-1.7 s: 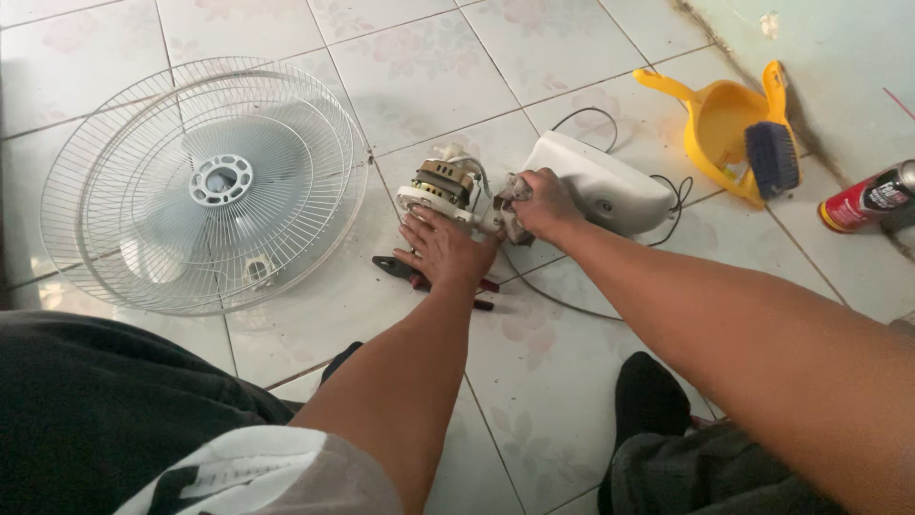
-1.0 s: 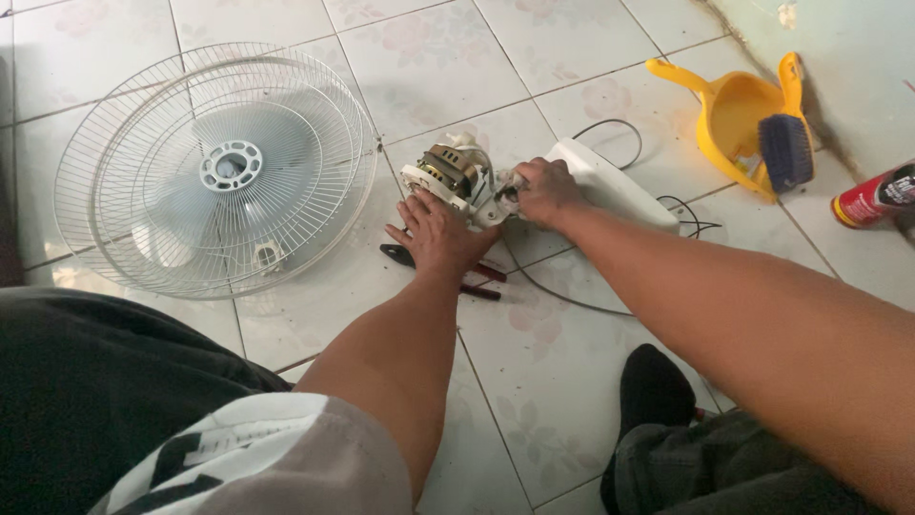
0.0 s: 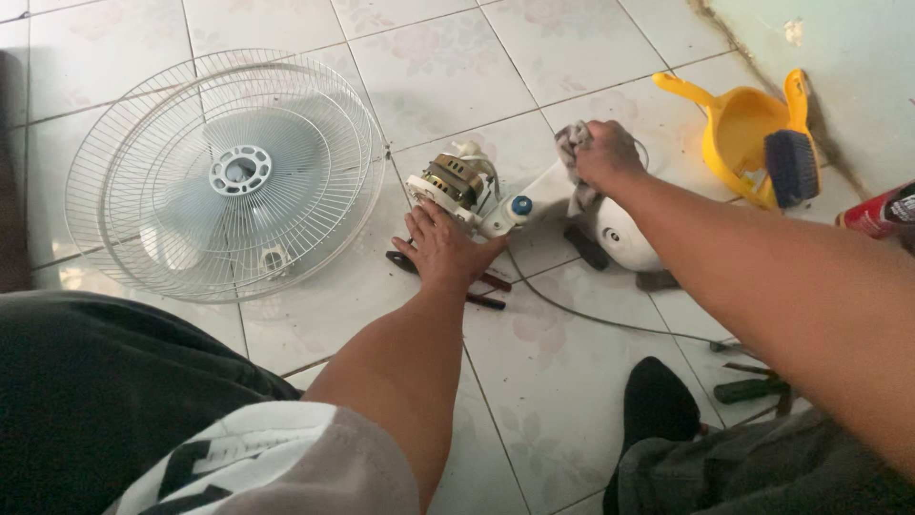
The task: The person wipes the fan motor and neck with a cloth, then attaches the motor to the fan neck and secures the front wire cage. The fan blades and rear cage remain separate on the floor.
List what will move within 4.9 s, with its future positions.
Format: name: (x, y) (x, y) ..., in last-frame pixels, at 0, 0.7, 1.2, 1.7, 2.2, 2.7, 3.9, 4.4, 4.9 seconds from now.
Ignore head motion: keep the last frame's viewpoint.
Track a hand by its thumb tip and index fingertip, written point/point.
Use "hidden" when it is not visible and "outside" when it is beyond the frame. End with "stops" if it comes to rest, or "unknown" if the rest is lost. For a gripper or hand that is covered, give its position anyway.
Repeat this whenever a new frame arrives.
white fan body with motor and neck: (543, 195) (544, 197) (542, 202) (537, 206) (547, 206) (543, 202) (542, 196) (535, 178) (539, 175)
dirty gray cloth: (575, 154) (558, 180) (561, 183) (535, 203) (510, 237) (530, 198) (578, 175) (548, 171) (561, 166)
left hand: (513, 240)/(421, 200) (513, 242)/(421, 201) (515, 246)/(425, 200) (514, 244)/(422, 201) (508, 241)/(425, 200) (509, 245)/(425, 201) (498, 216)/(422, 184) (522, 195)/(521, 177) (521, 202)/(516, 177)
right hand: (573, 156)/(577, 148) (559, 181)/(565, 166) (570, 183)/(568, 176) (535, 202)/(544, 193) (506, 229)/(501, 223) (536, 191)/(540, 182) (578, 193)/(572, 167) (565, 188)/(546, 170) (577, 186)/(559, 170)

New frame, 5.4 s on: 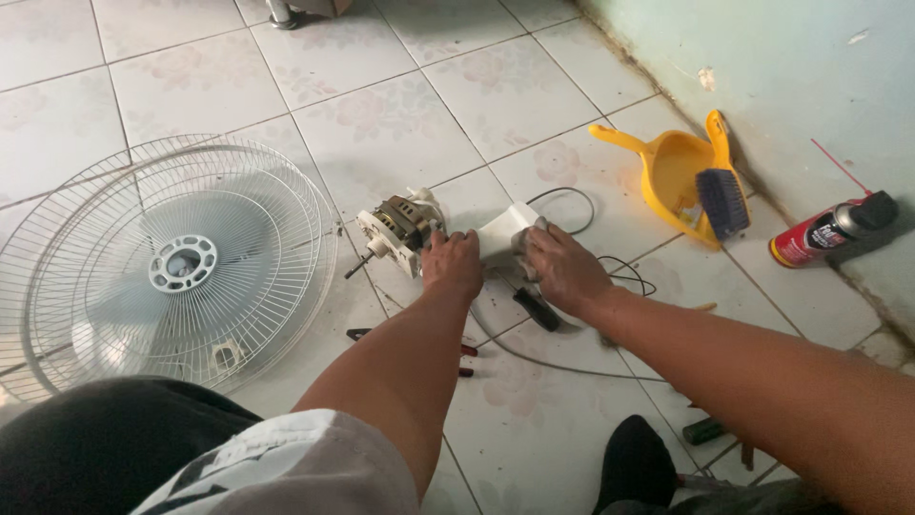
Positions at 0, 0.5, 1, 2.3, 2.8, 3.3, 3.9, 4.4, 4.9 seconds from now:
white fan body with motor and neck: (490, 239) (485, 237) (503, 237) (521, 236) (508, 241) (498, 241) (505, 232) stops
dirty gray cloth: (528, 249) (511, 227) (527, 234) (545, 225) (531, 238) (529, 228) (538, 236) (539, 222) (560, 247)
left hand: (482, 266)/(472, 238) (481, 266)/(471, 234) (501, 250)/(500, 213) (537, 222)/(528, 166) (502, 246)/(504, 228) (497, 269)/(494, 222) (494, 263)/(493, 218) (498, 263)/(497, 218) (486, 263)/(466, 221)
right hand: (544, 268)/(526, 254) (533, 248)/(512, 222) (551, 257)/(530, 235) (550, 239)/(539, 216) (538, 262)/(539, 256) (545, 253)/(528, 231) (557, 266)/(539, 234) (546, 242)/(539, 208) (555, 268)/(564, 227)

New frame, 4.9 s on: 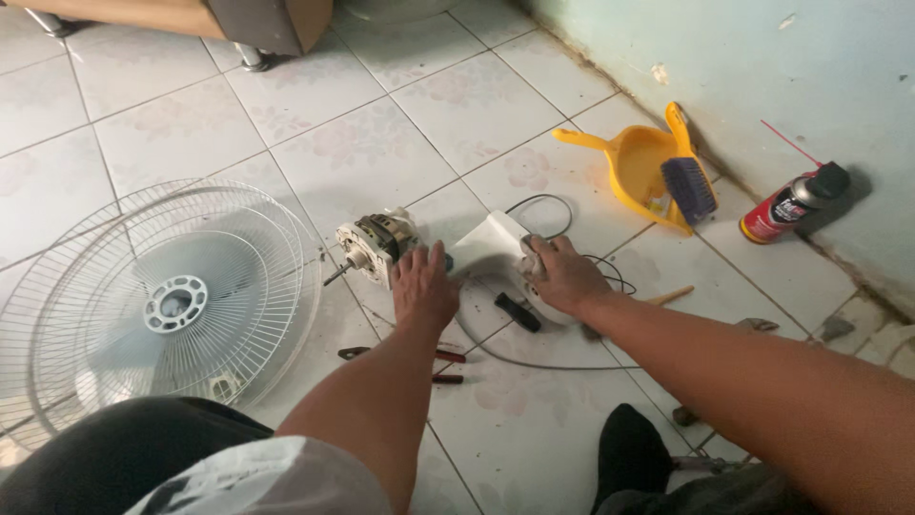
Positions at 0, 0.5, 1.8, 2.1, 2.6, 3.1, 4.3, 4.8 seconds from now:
white fan body with motor and neck: (476, 248) (462, 244) (454, 242) (447, 237) (439, 244) stops
dirty gray cloth: (530, 259) (508, 244) (492, 250) (493, 252) (456, 289) (452, 286) (450, 286) (439, 271)
left hand: (461, 281)/(437, 243) (418, 256)/(424, 264) (354, 204)/(380, 226) (372, 160)/(389, 173) (424, 152)/(420, 161) (429, 148)/(426, 159) (427, 157)/(422, 161) (424, 161)/(418, 165)
right hand: (527, 280)/(533, 239) (512, 262)/(506, 232) (505, 265)/(484, 239) (497, 265)/(489, 239) (458, 316)/(462, 275) (459, 310)/(456, 271) (452, 308)/(451, 266) (451, 298)/(450, 270)

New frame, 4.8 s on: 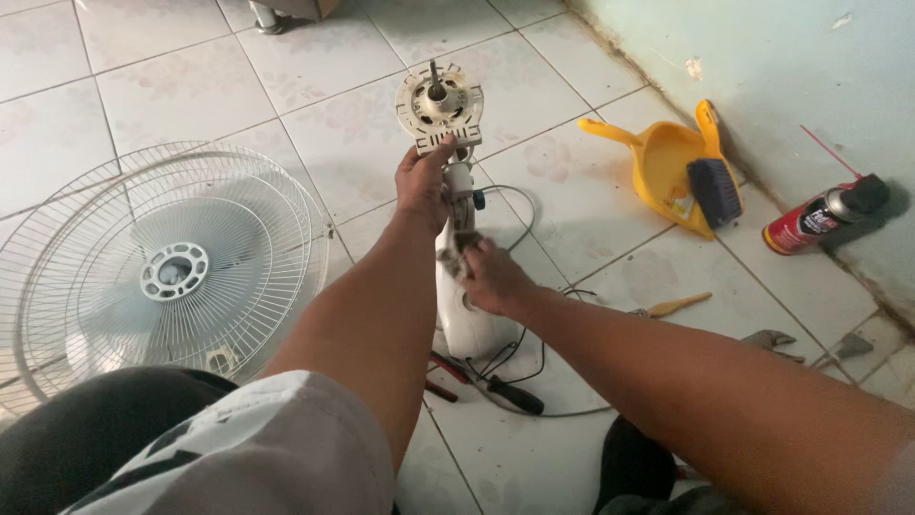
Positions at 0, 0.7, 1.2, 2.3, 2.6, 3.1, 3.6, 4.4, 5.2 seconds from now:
white fan body with motor and neck: (457, 229) (468, 234) (472, 238) (471, 247) (470, 245) stops
dirty gray cloth: (456, 255) (473, 297) (478, 319) (465, 250) (463, 281) (466, 258) (454, 260) (447, 303) (476, 349)
left hand: (450, 139)/(443, 143) (474, 147)/(467, 153) (481, 149)/(471, 151) (481, 157)/(477, 157) stops
right hand: (467, 284)/(467, 255) (493, 324)/(484, 301) (489, 332)/(477, 309) (477, 263)/(468, 245) (487, 291)/(471, 273) (487, 279)/(478, 261) (471, 280)/(459, 254) (465, 326)/(456, 307) (506, 373)/(485, 347)

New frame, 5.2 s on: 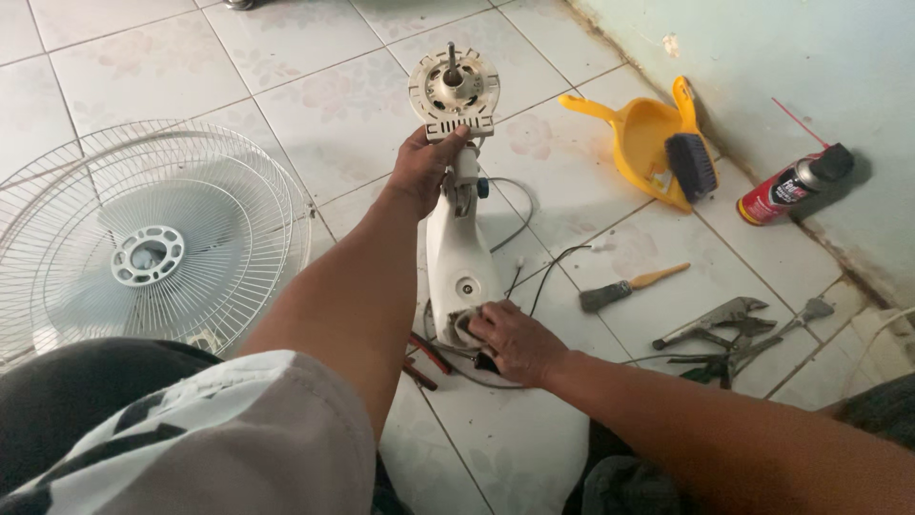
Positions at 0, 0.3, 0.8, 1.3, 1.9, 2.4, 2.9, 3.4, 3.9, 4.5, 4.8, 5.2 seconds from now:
white fan body with motor and neck: (457, 215) (456, 215) (460, 214) (460, 213) (462, 221) (464, 222) (465, 222) (458, 226) (461, 226) (462, 232) stops
dirty gray cloth: (463, 326) (437, 297) (468, 274) (471, 285) (462, 288) (464, 293) (482, 266) (480, 297) (456, 247) (472, 170) (482, 164) (484, 165)
left hand: (465, 126)/(463, 129) (464, 124)/(462, 128) (465, 125)/(463, 128) (466, 128)/(464, 129) (473, 134)/(472, 135) (473, 133)/(473, 136) (469, 132)/(469, 136) (467, 136)/(467, 139) (465, 136)/(465, 138) (463, 141)/(462, 140) stops
right hand: (494, 349)/(473, 324) (458, 318)/(443, 293) (488, 298)/(477, 282) (478, 300)/(480, 286) (488, 304)/(458, 298) (479, 308)/(475, 291) (482, 290)/(485, 274) (497, 331)/(493, 307) (464, 262)/(465, 236) (472, 177)/(484, 156) (497, 157)/(502, 162) (473, 169)/(489, 168)

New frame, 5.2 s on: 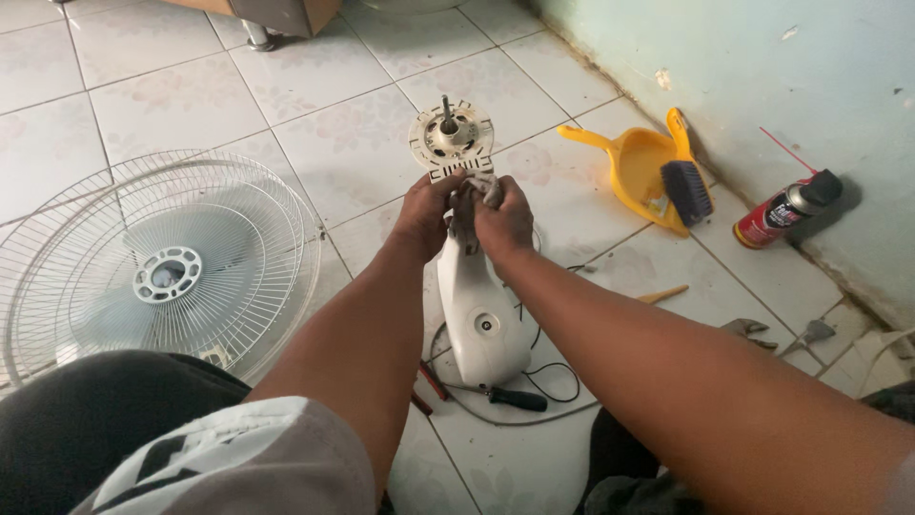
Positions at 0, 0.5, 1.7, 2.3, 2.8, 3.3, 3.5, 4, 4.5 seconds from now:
white fan body with motor and neck: (465, 252) (472, 252) (479, 267) (487, 272) stops
dirty gray cloth: (483, 190) (473, 296) (495, 308) (467, 261) (454, 233) (448, 302) (453, 237) (448, 279) (467, 330)
left hand: (462, 171)/(463, 172) (468, 172)/(465, 175) (488, 326)/(462, 302) (463, 280)/(458, 268) (458, 257)/(460, 244) (447, 312)/(441, 306) (454, 261)/(451, 235) (456, 298)/(455, 288) (478, 349)/(468, 332)
right hand: (473, 194)/(488, 194) (470, 295)/(480, 273) (469, 222)/(475, 211) stops

